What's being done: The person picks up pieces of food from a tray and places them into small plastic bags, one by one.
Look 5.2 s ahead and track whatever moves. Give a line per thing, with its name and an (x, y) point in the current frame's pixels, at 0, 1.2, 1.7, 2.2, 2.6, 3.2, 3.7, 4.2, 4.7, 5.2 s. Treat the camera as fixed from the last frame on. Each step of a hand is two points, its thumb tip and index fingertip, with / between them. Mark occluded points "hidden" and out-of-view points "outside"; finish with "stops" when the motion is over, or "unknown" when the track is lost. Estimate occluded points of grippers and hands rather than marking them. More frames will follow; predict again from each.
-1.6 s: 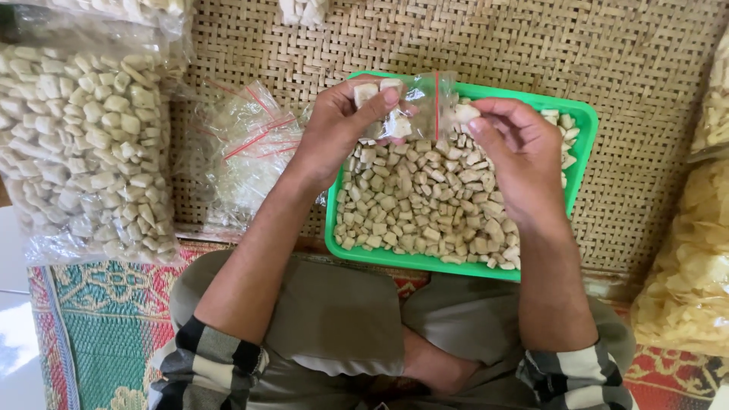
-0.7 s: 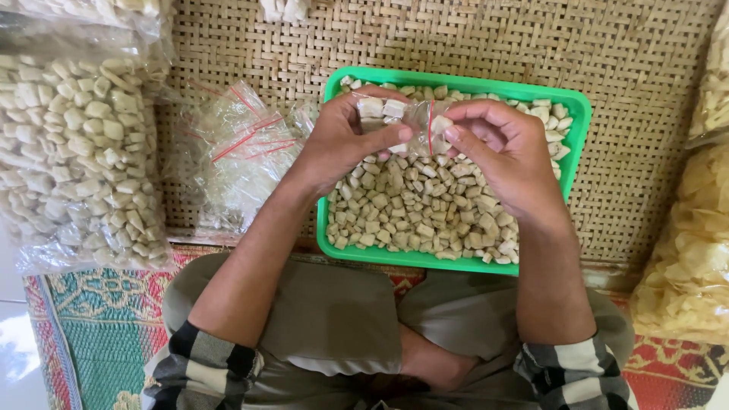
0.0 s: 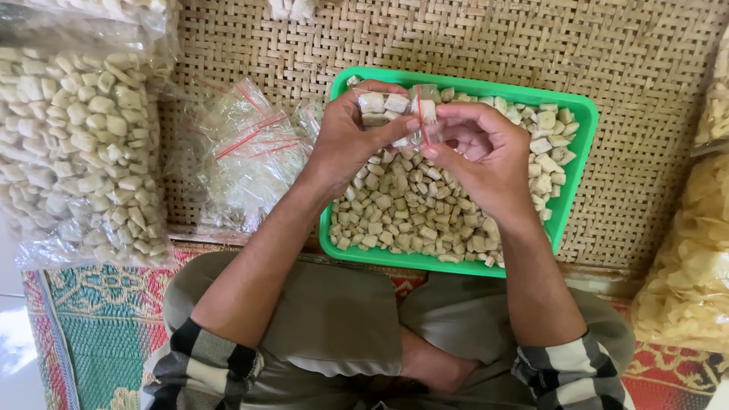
small clear zip bag with red seal: (400, 116) (405, 119) (398, 125) (396, 117) (387, 96) (387, 96) (396, 105) (408, 135) (415, 155) (412, 158)
pale square food piece: (426, 110) (414, 112) (406, 107) (387, 101) (369, 82) (369, 81) (381, 87) hidden hidden hidden
pale square food piece: hidden hidden hidden hidden hidden hidden hidden (476, 139) (442, 148) (436, 157)
left hand: (417, 124)/(406, 95) (404, 112)/(409, 98) (402, 127)/(406, 112) (391, 122)/(396, 110) (378, 99)/(383, 95) (377, 97)/(385, 95) (385, 107)/(393, 98) (395, 133)/(402, 131) (414, 152)/(422, 151) (416, 150)/(424, 149)
right hand: (426, 150)/(439, 111) (424, 135)/(427, 119) (427, 137)/(421, 117) (449, 145)/(453, 105) (395, 193)/(390, 174) (381, 169)/(378, 154) (389, 170)/(387, 151) (478, 150)/(485, 126) (449, 155)/(447, 142) (448, 170)/(449, 156)

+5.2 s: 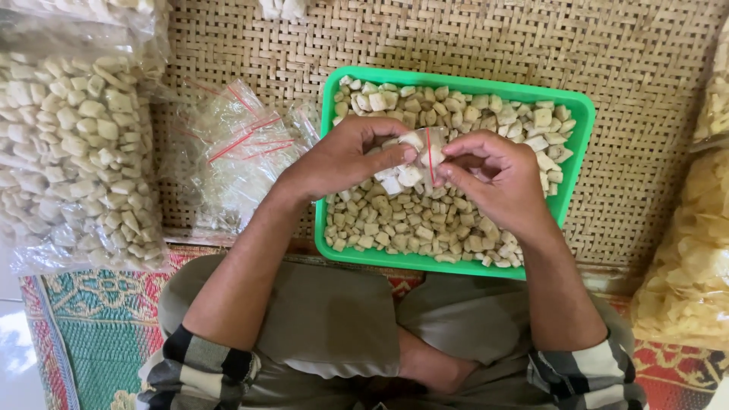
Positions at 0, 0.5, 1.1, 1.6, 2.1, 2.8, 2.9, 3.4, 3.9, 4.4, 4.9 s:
small clear zip bag with red seal: (408, 159) (410, 163) (410, 177) (373, 101) (377, 103) (396, 147) (397, 152) (402, 158) (405, 162) (405, 173) (383, 123)
pale square food piece: (432, 157) (427, 164) (414, 174) hidden hidden hidden hidden hidden hidden hidden hidden
pale square food piece: hidden hidden hidden hidden hidden (447, 138) (440, 142) (429, 159) (426, 171) hidden hidden
left hand: (411, 151)/(420, 150) (406, 154)/(416, 154) (410, 184)/(420, 163) (381, 106)/(380, 92) (385, 110)/(390, 89) (407, 159)/(415, 135) (406, 162)/(415, 139) (412, 167)/(419, 145) (412, 165)/(421, 149) (413, 183)/(419, 159) (385, 122)/(392, 112)
right hand: (444, 171)/(445, 156) (454, 170)/(440, 164) (452, 181)/(428, 175) (437, 166)/(435, 153) (421, 155)/(423, 144) (452, 142)/(453, 128) (445, 144)/(444, 131) (435, 158)/(431, 151) (448, 170)/(434, 162) (443, 190)/(433, 181) (441, 138)/(448, 124)

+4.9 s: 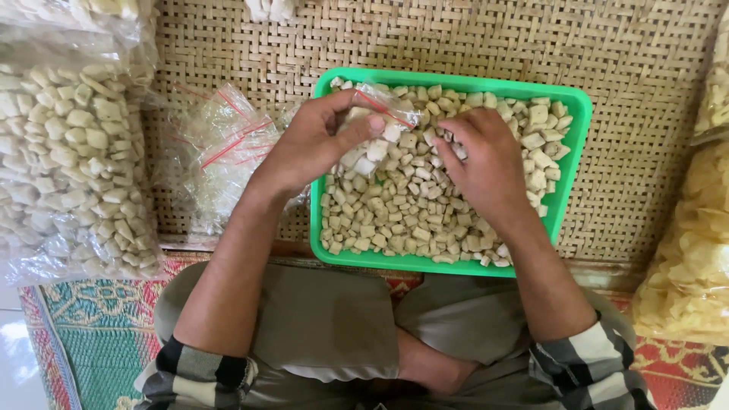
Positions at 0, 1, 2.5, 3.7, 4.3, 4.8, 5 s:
small clear zip bag with red seal: (375, 128) (381, 151) (385, 160) (387, 172) (337, 191) (45, 103) (26, 51)
pale square food piece: hidden (449, 149) (422, 144) hidden hidden hidden hidden
left hand: (376, 127)/(384, 116) (386, 145)/(396, 137) (393, 169)/(409, 144) (404, 154)/(415, 154) (395, 155)/(391, 144) (268, 66)/(246, 51) (268, 67)/(235, 36)
right hand: (435, 140)/(442, 126) (457, 151)/(446, 135) (435, 144)/(431, 137) (426, 159)/(426, 143) (422, 138)/(420, 135) (271, 18)/(264, 21) outside

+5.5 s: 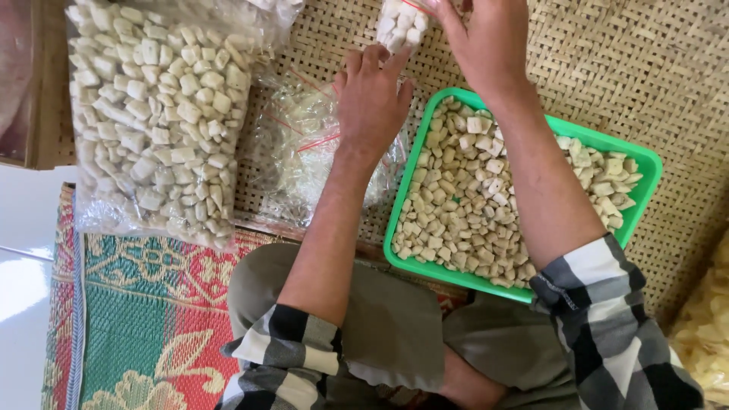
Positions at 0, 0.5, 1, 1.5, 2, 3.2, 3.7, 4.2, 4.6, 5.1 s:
small clear zip bag with red seal: (402, 23) (425, 83) stops
small clear zip bag with red seal: hidden hidden hidden (373, 181) (388, 168) (394, 197) (358, 199) (354, 196) (450, 205) (549, 202)
small clear zip bag with red seal: hidden hidden hidden hidden (383, 165) (388, 195) (302, 161) (312, 170) (329, 160) hidden
left hand: (406, 83)/(406, 47) (324, 110)/(337, 82) (343, 198)/(346, 167) (332, 185)/(333, 148) (340, 156)/(345, 141) (399, 198)/(402, 183) (288, 177)/(301, 163) (300, 173)/(307, 158) (362, 181)/(366, 167) (547, 241)/(548, 225)
right hand: outside (441, 192)/(446, 187) (382, 204)/(380, 187) (386, 183)/(388, 179) (408, 200)/(411, 179) (423, 219)/(402, 206) (384, 218)/(380, 225) (384, 198)/(385, 185) (491, 221)/(487, 195) (565, 226)/(569, 235)

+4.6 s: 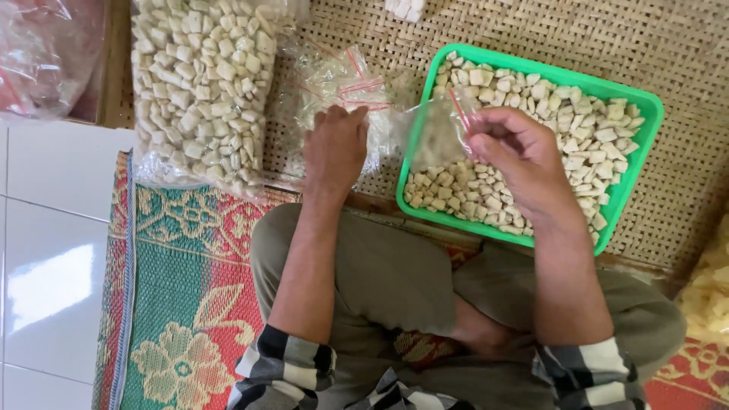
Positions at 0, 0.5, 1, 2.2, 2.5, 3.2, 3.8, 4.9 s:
small clear zip bag with red seal: (435, 128) (524, 115) (516, 124) (512, 128) (525, 145) (504, 156) (493, 166) (494, 134)
left hand: (363, 124)/(366, 112) (522, 150)/(525, 138) (510, 141)/(514, 144) (522, 159)/(527, 145) (503, 154)/(504, 140) (510, 197)/(527, 117) (497, 191)/(522, 143) (502, 163)/(516, 114)
right hand: (471, 138)/(469, 117) (542, 139)/(544, 145) (524, 144)/(527, 138) (525, 159)/(515, 151) (543, 162)/(534, 152) (515, 177)/(507, 156) (499, 176)/(495, 163) (557, 147)/(563, 126)

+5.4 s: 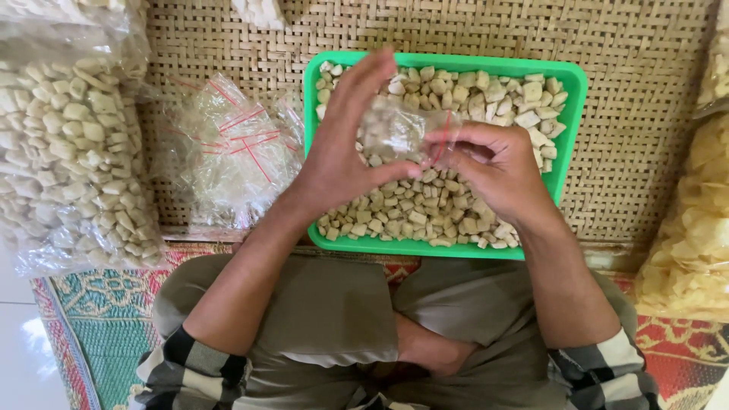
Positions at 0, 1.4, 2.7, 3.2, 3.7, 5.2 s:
small clear zip bag with red seal: (410, 133) (415, 137) (389, 87) (379, 73) (397, 98) (417, 122)
pale square food piece: (423, 157) (412, 148) hidden hidden hidden (385, 135)
pale square food piece: hidden hidden hidden hidden (455, 116) (404, 118)
left hand: (431, 179)/(397, 67) (397, 136)/(402, 130) (368, 103)/(379, 93) (361, 96)/(372, 82) (378, 114)/(388, 102) (385, 108)/(408, 117)
right hand: (440, 157)/(429, 136) (430, 153)/(420, 137) (452, 127)/(440, 103) (410, 153)/(414, 143) (460, 129)/(460, 123) (447, 128)/(413, 113)

